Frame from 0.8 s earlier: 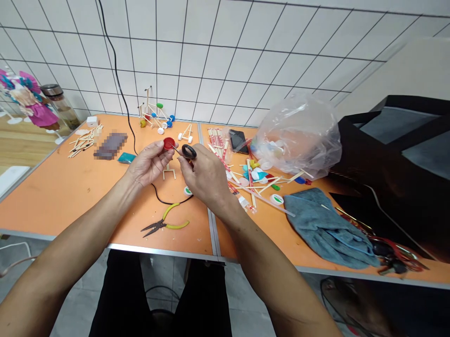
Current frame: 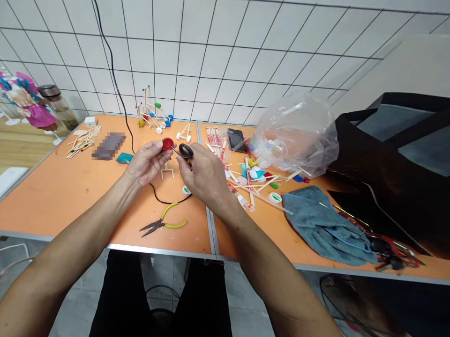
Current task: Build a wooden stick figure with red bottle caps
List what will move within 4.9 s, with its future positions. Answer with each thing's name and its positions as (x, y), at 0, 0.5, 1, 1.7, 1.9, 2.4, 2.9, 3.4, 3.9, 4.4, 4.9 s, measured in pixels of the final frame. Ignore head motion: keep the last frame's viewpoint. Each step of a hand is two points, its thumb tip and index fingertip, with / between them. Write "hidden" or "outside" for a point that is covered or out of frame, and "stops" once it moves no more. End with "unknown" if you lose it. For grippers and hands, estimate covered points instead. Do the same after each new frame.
right hand: (178, 155)/(177, 160) (178, 156)/(174, 159) (176, 153)/(170, 152) (175, 154)/(173, 157) (175, 154)/(174, 158) (175, 153)/(173, 159) (176, 154)/(174, 158) (179, 159)/(172, 158) (176, 156)/(171, 158) (174, 158)/(169, 158) (172, 152)/(169, 154)

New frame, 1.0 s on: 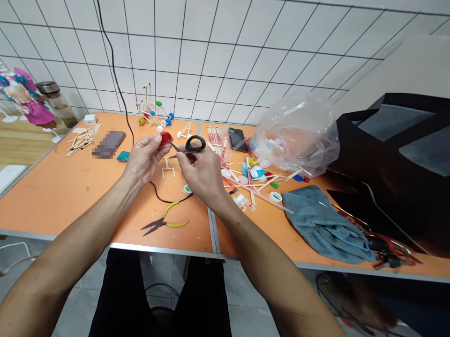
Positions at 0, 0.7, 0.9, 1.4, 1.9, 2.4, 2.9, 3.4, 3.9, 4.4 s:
black-handled scissors: (188, 150) (185, 151) (184, 151) (184, 151) (183, 152) (179, 154) (183, 152) (178, 155) (188, 150) (186, 149)
left hand: (166, 132)/(161, 137) (161, 136)/(161, 136) (160, 138)/(161, 138) (160, 140)/(162, 139) (162, 140)/(162, 140) (165, 139)/(164, 141) (173, 135)/(165, 143) stops

